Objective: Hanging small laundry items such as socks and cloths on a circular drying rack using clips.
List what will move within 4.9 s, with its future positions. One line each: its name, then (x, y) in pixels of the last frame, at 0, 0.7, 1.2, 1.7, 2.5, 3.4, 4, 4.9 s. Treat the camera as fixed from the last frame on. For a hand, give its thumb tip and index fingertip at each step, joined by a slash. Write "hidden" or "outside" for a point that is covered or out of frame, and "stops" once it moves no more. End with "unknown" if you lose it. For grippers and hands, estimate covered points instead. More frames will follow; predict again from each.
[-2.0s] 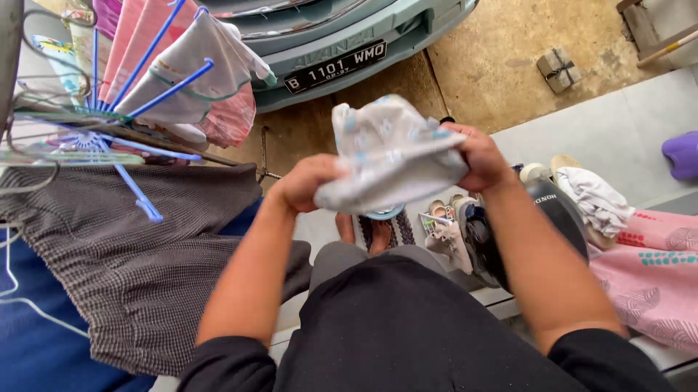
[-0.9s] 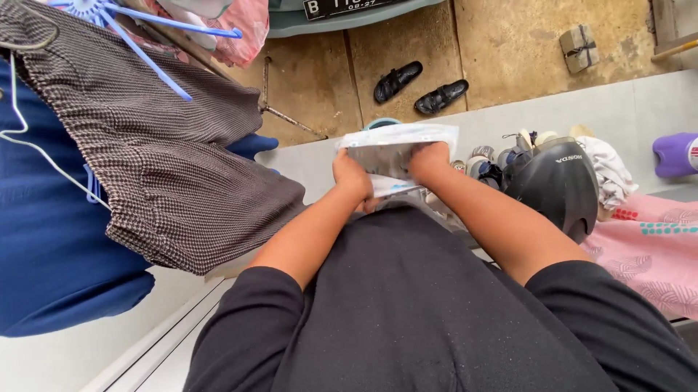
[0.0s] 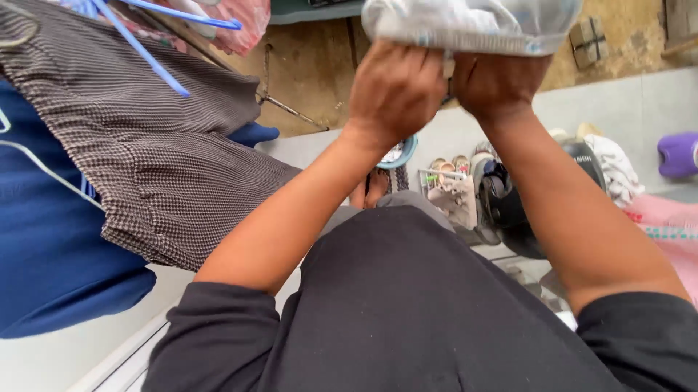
white garment with blue print: (469, 24) (366, 138) (400, 139) (442, 100) (339, 30) (230, 27) (245, 53) (235, 46)
left hand: (400, 77)/(401, 86) (391, 161)/(403, 162) (363, 131)/(369, 129) (374, 71)/(379, 83) (232, 12)/outside (158, 7)/(146, 1) (178, 54)/(165, 50) (341, 175)/(337, 171)
right hand: (457, 41)/(472, 27) (398, 182)/(397, 167) (445, 120)/(414, 122) (525, 62)/(493, 59) (434, 17)/outside (261, 34)/outside (291, 83)/(270, 40) (397, 168)/(396, 172)

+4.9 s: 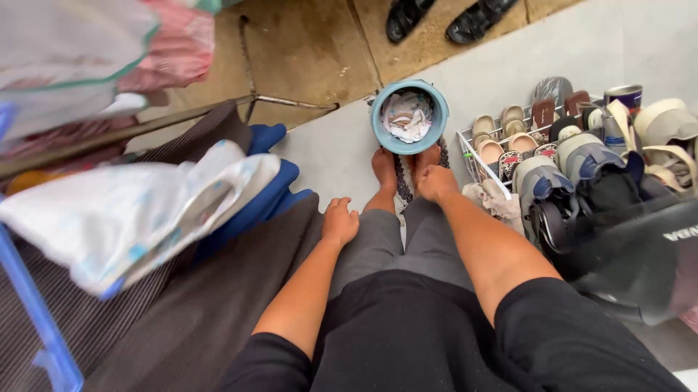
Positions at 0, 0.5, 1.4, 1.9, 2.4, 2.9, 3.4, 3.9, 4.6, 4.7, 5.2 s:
plain white small garment: (408, 120) (413, 123) (401, 111) (455, 136) (380, 241) (326, 324) (315, 355) (354, 358) (359, 317) (381, 334) (381, 266)
left hand: (353, 212)/(349, 201) (363, 165)/(361, 158) (404, 139)/(399, 123) (382, 164)/(368, 155) (318, 361)/(257, 313) outside/(255, 352) outside outside (299, 365)/(305, 364) (328, 381)/(322, 364) (352, 341)/(342, 301)
right hand: (423, 178)/(424, 178) (414, 148)/(411, 147) (418, 135)/(412, 132) (503, 122)/(523, 101) (447, 237)/(470, 206) outside/(338, 378) outside outside/(337, 386) (377, 347)/(364, 345) (386, 348)/(369, 342) (412, 259)/(394, 243)

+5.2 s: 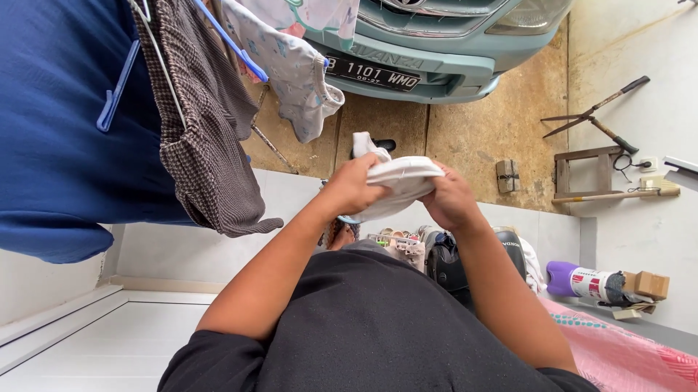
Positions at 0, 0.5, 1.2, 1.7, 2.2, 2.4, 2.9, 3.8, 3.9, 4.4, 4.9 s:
plain white small garment: (395, 180) (393, 183) (373, 177) (380, 179) (390, 186) (381, 179) (361, 183) (409, 148) (358, 221) (367, 164) (299, 152)
left hand: (386, 188)/(381, 174) (385, 164)/(394, 182) (367, 146)/(391, 149) (350, 147)/(342, 146) (383, 183)/(381, 191) (362, 184)/(360, 177) (368, 153)/(366, 142) (403, 150)/(405, 144) (379, 168)/(372, 170) (373, 152)/(381, 142) (300, 85)/(311, 68)
right hand: (421, 170)/(412, 164) (430, 152)/(411, 147) (398, 184)/(391, 182) (448, 157)/(434, 155) (424, 162)/(416, 183) (429, 169)/(415, 182) (413, 176)/(406, 176) (435, 167)/(431, 173) (414, 192)/(412, 198) (419, 150)/(416, 148) (385, 123)/(381, 113)

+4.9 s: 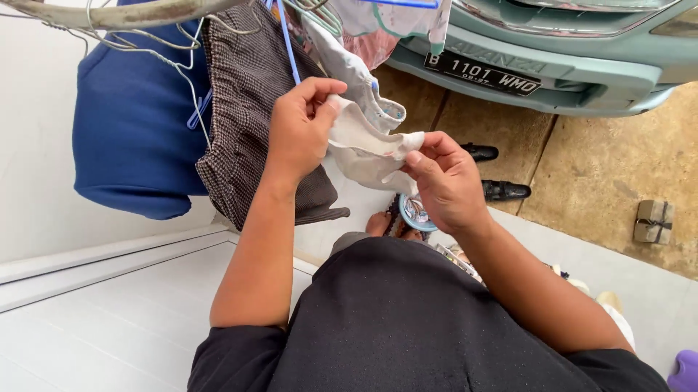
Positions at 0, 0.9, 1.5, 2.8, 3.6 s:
plain white small garment: (369, 150) (432, 40) (390, 54) (396, 75) (312, 80)
left hand: (334, 105)/(347, 90) outside (365, 6)/outside (376, 16)/(373, 14) (374, 210)/(374, 208)
right hand: (412, 154)/(413, 142) (495, 28)/(493, 6) (433, 31)/(422, 1) (441, 29)/(440, 52) (416, 225)/(414, 227)

